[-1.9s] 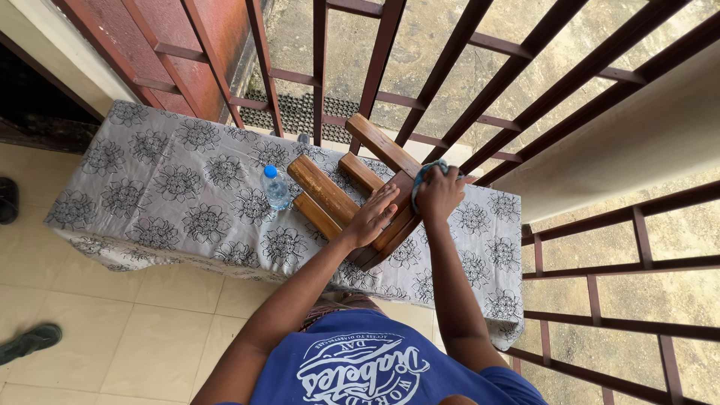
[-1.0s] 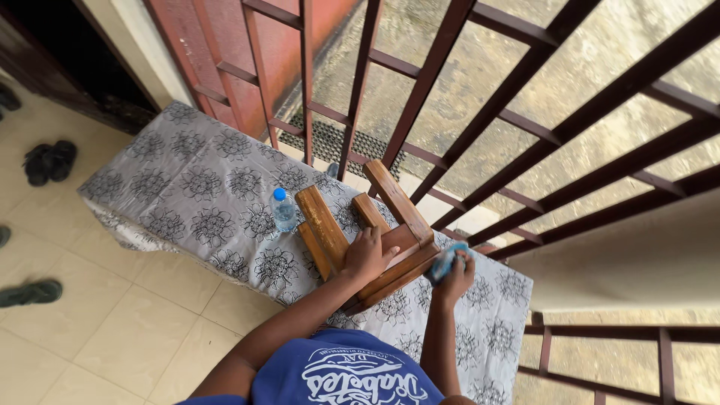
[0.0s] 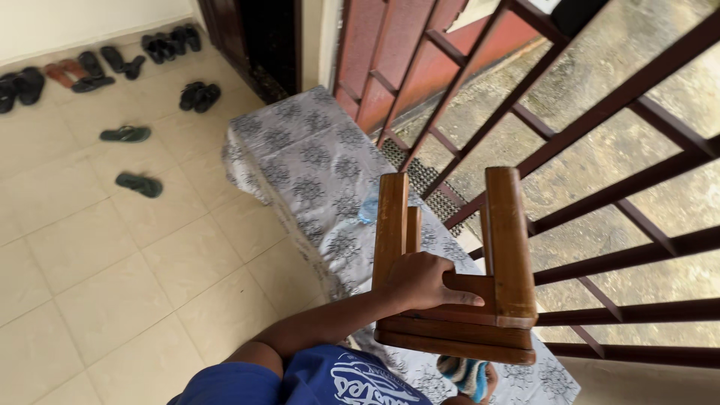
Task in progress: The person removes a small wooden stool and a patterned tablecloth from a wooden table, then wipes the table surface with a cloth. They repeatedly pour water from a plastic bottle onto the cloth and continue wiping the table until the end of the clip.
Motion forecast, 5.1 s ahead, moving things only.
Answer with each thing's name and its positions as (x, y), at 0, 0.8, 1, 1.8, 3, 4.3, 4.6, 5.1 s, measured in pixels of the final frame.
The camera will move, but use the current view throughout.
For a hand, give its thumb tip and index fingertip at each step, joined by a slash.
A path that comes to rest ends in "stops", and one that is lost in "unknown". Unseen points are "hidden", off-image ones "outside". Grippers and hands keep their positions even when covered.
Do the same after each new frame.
small wooden stool: (454, 283) (289, 233) (258, 228) (230, 253) (218, 233) (211, 184) stops
blue and white striped cloth: (465, 375) (321, 289) (285, 259) (225, 220) (210, 188) (273, 156) (301, 153) (333, 145)
left hand: (476, 308)/(442, 285) (200, 235)/(190, 238) (165, 208)/(160, 212) (143, 201)/(155, 213) (150, 172)/(159, 189) (242, 130)/(250, 142) (272, 115)/(277, 125) (300, 105)/(300, 115)
right hand: (477, 351)/(469, 338) (326, 268)/(321, 265) (285, 244)/(281, 231) (228, 213)/(231, 202) (212, 183)/(217, 176) (276, 158)/(288, 147) (307, 155)/(317, 146) (339, 148)/(346, 139)

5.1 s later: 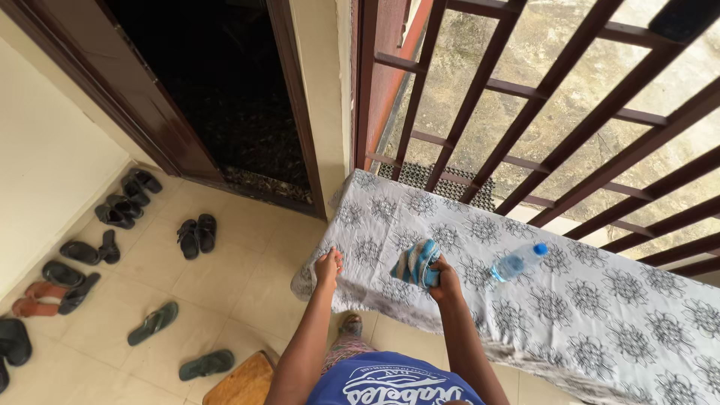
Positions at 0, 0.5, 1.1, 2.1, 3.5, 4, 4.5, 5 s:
grey floral tablecloth: (512, 292) (493, 288) (527, 282) (555, 247) (555, 247) (555, 247) (517, 235) (543, 257)
blue and white striped cloth: (417, 264) (406, 244) (430, 241) (482, 235) (354, 230) (355, 224) (355, 241) (355, 241)
plastic water bottle with blue cap: (516, 263) (516, 263) (516, 263) (516, 263) (425, 193) (382, 207) (383, 220) (383, 220)
left hand: (334, 242)/(341, 251) (329, 237)/(317, 251) (347, 224)/(347, 229) (448, 226)/(461, 231) (381, 238)/(363, 228) (381, 245)/(366, 237) (393, 260)/(381, 260) (450, 265)/(431, 246)
right hand: (431, 265)/(425, 246) (420, 248)/(418, 231) (439, 247)/(434, 227) (479, 238)/(482, 215) (429, 195)/(432, 184) (378, 204)/(384, 179) (441, 239)/(451, 240) (546, 277)/(547, 273)

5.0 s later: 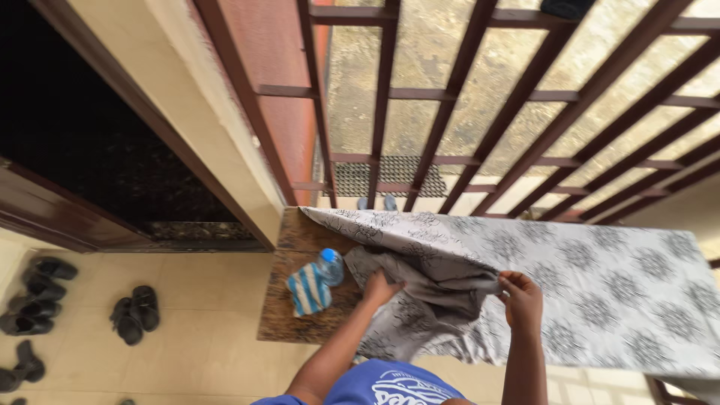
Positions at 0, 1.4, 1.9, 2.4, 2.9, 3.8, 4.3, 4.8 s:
grey floral tablecloth: (495, 281) (599, 271) (647, 278) (632, 296) (655, 303) outside outside outside
left hand: (408, 282)/(385, 264) (503, 291)/(467, 274) (589, 357)/(581, 330) (651, 366)/(625, 343) (591, 324)/(574, 318) (522, 290)/(485, 293) (497, 274)/(488, 260) (459, 247)/(456, 233)
right hand: (503, 277)/(502, 274) (648, 259)/(661, 260) (531, 279)/(552, 260) outside/(694, 256) outside (710, 342)/outside outside (680, 361)/(667, 352)

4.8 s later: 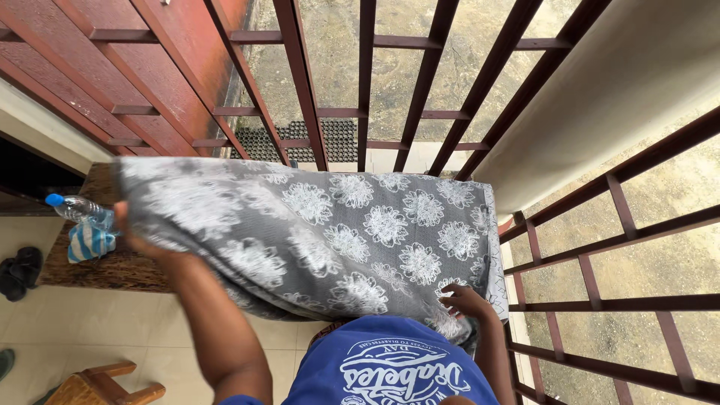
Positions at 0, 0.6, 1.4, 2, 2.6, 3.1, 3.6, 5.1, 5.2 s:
grey floral tablecloth: (338, 239) (418, 242) (466, 236) (453, 251) (473, 259) (458, 295) outside outside (474, 400)
left hand: (126, 193)/(143, 181) (477, 334)/(482, 320) (441, 332)/(426, 306) (411, 255)/(378, 258) (474, 307)/(471, 283) (430, 353)/(427, 325) outside/(364, 370) outside/(397, 383) outside/(433, 391)
right hand: (441, 300)/(442, 293) (489, 257)/(493, 255) (576, 216)/(572, 211) (515, 286)/(523, 286) (501, 300)/(531, 253) (490, 335)/(482, 318) outside outside/(467, 394) outside/(489, 377)

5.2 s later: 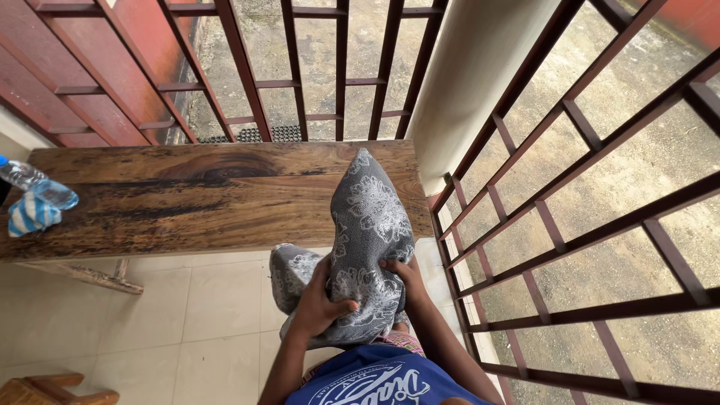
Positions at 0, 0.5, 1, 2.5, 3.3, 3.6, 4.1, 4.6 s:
grey floral tablecloth: (362, 250) (471, 174) (626, 87) (554, 136) hidden hidden hidden hidden
left hand: (355, 306)/(335, 255) (448, 177)/(450, 177) (585, 94)/(583, 100) (393, 180)/(389, 181) (194, 294)/(197, 292) (145, 279)/(149, 277) (98, 238)/(104, 238) (82, 208)/(80, 213)
right hand: (384, 264)/(380, 242) (484, 194)/(515, 160) (566, 120)/(579, 104) (419, 160)/(424, 134) (221, 255)/(207, 227) (177, 233)/(167, 207) (119, 209)/(109, 189) (99, 201)/(106, 185)

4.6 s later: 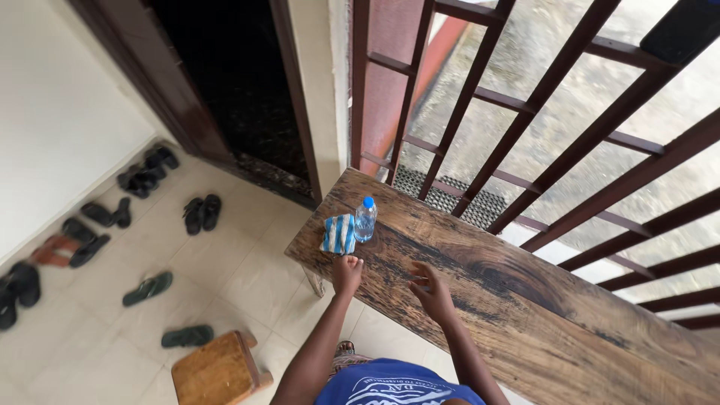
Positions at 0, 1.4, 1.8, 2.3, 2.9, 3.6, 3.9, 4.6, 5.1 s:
blue and white striped cloth: (339, 234) (467, 283) (494, 271) (477, 286) (492, 282) (464, 285) (463, 283) (470, 260) (472, 265)
left hand: (363, 257)/(357, 259) (437, 260)/(438, 269) (429, 237)/(443, 234) (482, 274)/(494, 261) (436, 251)/(448, 220) (437, 257)/(436, 264) (435, 235)/(431, 237) (431, 228)/(426, 230) (428, 234)/(429, 224)
right hand: (408, 282)/(414, 263) (508, 280)/(499, 280) (570, 294)/(555, 287) (520, 302)/(527, 273) (573, 281)/(541, 271) (501, 292)/(493, 287) (525, 278)/(516, 274) (547, 267)/(541, 267) (552, 278)/(551, 276)

